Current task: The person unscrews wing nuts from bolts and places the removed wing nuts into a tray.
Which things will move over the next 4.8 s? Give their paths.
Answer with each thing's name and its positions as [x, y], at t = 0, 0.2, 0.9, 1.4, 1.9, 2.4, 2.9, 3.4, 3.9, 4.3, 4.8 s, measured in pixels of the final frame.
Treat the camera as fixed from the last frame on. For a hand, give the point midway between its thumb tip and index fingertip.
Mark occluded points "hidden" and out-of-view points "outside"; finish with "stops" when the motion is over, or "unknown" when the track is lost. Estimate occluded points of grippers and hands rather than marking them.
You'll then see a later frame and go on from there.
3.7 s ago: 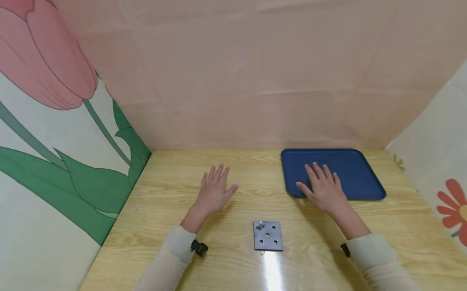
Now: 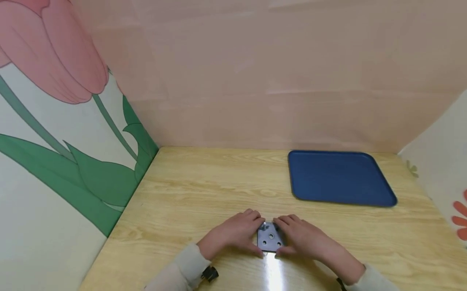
square metal plate with holes and a bolt: [271, 237] [271, 237] [271, 237] [273, 226] [272, 221] [271, 217] [274, 220] [275, 221] [274, 220] stops
small metal wing nut: [264, 227] [264, 227] [265, 225] [267, 215] [266, 211] [265, 208] [270, 210] stops
left hand: [273, 238] [273, 238] [273, 237] [272, 215] [273, 215] [272, 216] [276, 217] [278, 217] [278, 217] stops
right hand: [284, 236] [284, 238] [285, 237] [285, 228] [285, 223] [284, 219] [282, 215] [282, 213] [280, 211] [278, 211] [276, 208]

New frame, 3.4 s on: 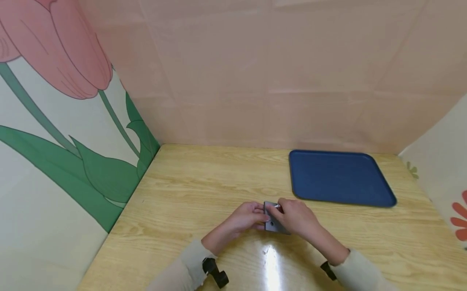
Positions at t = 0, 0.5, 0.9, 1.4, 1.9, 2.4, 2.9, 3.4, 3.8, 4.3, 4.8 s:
right hand: [283, 211] [280, 210] [279, 210] [277, 206] [280, 207] [278, 207] [278, 203] [280, 205] stops

